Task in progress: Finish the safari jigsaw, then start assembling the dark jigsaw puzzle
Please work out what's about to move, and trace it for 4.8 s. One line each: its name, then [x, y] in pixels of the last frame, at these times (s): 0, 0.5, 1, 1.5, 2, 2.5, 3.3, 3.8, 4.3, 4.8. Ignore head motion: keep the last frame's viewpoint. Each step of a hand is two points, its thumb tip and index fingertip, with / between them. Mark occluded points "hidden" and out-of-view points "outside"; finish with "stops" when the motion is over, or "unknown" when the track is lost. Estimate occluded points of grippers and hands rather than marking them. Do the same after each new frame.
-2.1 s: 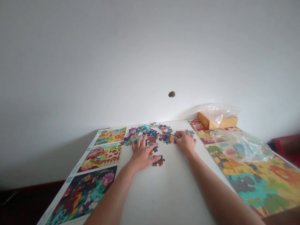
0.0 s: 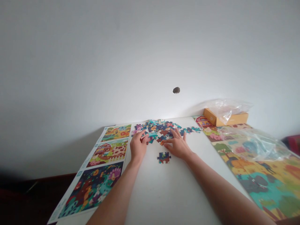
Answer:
dark blue and brown puzzle piece: [164, 157] [164, 157] [165, 157] [161, 150] [161, 152] [162, 153] [161, 153] stops
reddish-brown puzzle piece: [162, 139] [162, 142] [165, 140] [165, 155] [164, 161] [163, 163] [162, 163] [159, 167] stops
left hand: [146, 137]/[146, 130] [160, 142]/[159, 133] [160, 156]/[162, 154] [157, 150]/[160, 150] [156, 150]/[161, 150] [158, 150]/[161, 149] [158, 151]/[160, 149] [157, 150]/[160, 149] stops
right hand: [165, 145]/[162, 142] [163, 145]/[162, 140] [171, 137]/[169, 138] [169, 148]/[168, 150] [168, 156]/[165, 154] [170, 148]/[166, 148] [165, 165]/[168, 163] [169, 168]/[160, 165] [167, 173]/[159, 169] [166, 177]/[162, 168]

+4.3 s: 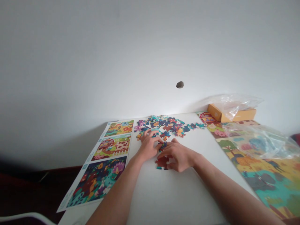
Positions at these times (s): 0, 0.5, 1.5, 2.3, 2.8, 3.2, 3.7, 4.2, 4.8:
reddish-brown puzzle piece: [162, 162] [162, 164] [168, 160] stops
left hand: [159, 144]/[163, 144] [159, 144]/[162, 144] [160, 146]/[162, 146] [161, 145]/[162, 146] [162, 148]/[162, 146] [162, 148]/[163, 146] [164, 149]/[163, 147] stops
right hand: [169, 168]/[161, 164] [169, 172]/[165, 163] [165, 168]/[166, 151] [167, 167]/[168, 154] [171, 156]/[168, 152] [170, 154]/[167, 154] [171, 154]/[168, 153] [174, 160]/[163, 166] [173, 159]/[165, 164]

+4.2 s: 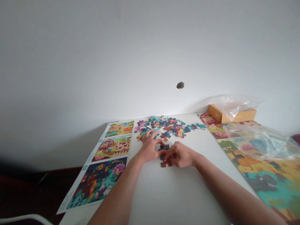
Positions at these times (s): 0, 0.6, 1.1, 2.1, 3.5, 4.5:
orange, brown and teal puzzle piece: [180, 133] [180, 133] [180, 133] [180, 133] [174, 135] [168, 137]
left hand: [164, 151]/[164, 148] [164, 151]/[163, 149] [161, 148]/[164, 148] [163, 148]/[164, 137] [160, 143]/[160, 140] [163, 144]/[163, 134]
right hand: [175, 161]/[163, 167] [173, 159]/[165, 165] [175, 151]/[166, 151] [175, 146]/[168, 142] [174, 138]/[177, 133] [170, 143]/[169, 133]

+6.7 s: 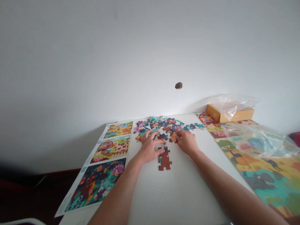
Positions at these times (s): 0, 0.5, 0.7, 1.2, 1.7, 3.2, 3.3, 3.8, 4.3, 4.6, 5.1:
dark blue and brown puzzle piece: [164, 152] [163, 152] [163, 151] [160, 147] [159, 146] stops
reddish-brown puzzle piece: [165, 163] [164, 163] [164, 162] [161, 157] [159, 156] stops
orange, brown and teal puzzle piece: [174, 137] [175, 139] [174, 139] [173, 144] [171, 152] [173, 149] [175, 145] hidden hidden hidden hidden
navy and orange puzzle piece: [163, 137] [163, 137] [163, 137] [163, 137] [163, 137] [163, 137] [163, 137] [166, 136] [167, 141] [168, 142] [169, 143]
left hand: [162, 150]/[165, 144] [162, 149]/[164, 143] [161, 148]/[164, 142] [158, 144]/[162, 143] [156, 143]/[161, 142] [159, 147]/[160, 142] [159, 147]/[160, 142] [159, 147]/[163, 141] [156, 146]/[162, 139] [156, 145]/[161, 140] [156, 145]/[160, 142]
right hand: [179, 137]/[176, 135] [174, 142]/[171, 137] [174, 141]/[171, 137] [175, 147]/[169, 138] [171, 156]/[166, 151] [170, 155]/[169, 148] [173, 149]/[172, 144] [174, 145]/[168, 138] [172, 145]/[169, 145] [172, 145]/[171, 145] [170, 147]/[166, 142]

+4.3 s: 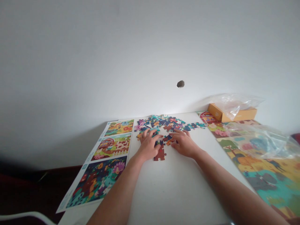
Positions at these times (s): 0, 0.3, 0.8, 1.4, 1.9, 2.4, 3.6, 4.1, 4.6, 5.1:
reddish-brown puzzle piece: [159, 155] [159, 155] [159, 154] [159, 153] [159, 153] [159, 154] [159, 154] [161, 157] [163, 161] [163, 162]
navy and orange puzzle piece: [169, 139] [170, 141] [170, 142] [168, 145] [168, 151] [167, 152] [168, 152] [166, 152] [173, 158] [174, 160]
right hand: [173, 144]/[170, 143] [173, 144]/[172, 143] [171, 146]/[167, 141] [169, 150]/[167, 143] [169, 158]/[165, 151] [170, 153]/[167, 147] [167, 154]/[165, 151] [171, 150]/[166, 151] [177, 140]/[173, 141] [182, 136]/[179, 135]

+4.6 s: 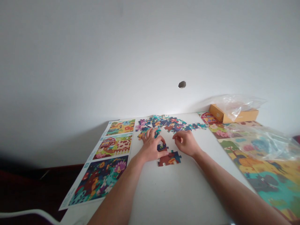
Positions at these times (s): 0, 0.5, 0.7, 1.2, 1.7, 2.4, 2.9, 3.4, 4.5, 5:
orange, brown and teal puzzle piece: [180, 140] [180, 137] [181, 137] [182, 134] hidden hidden hidden hidden hidden hidden
left hand: [166, 153]/[164, 144] [166, 152]/[166, 142] [165, 149]/[165, 141] [153, 138]/[155, 133] [159, 137]/[157, 132] [155, 135]/[157, 130] [151, 133]/[150, 128] [152, 133]/[151, 128] [158, 135]/[161, 128] [157, 135]/[159, 129]
right hand: [178, 141]/[174, 141] [183, 137]/[180, 136] [182, 137]/[179, 136] [182, 135]/[180, 133] [179, 132]/[180, 131] [181, 128]/[179, 127] [170, 137]/[167, 133] [171, 135]/[168, 130] [170, 137]/[166, 127] [181, 131]/[179, 125]

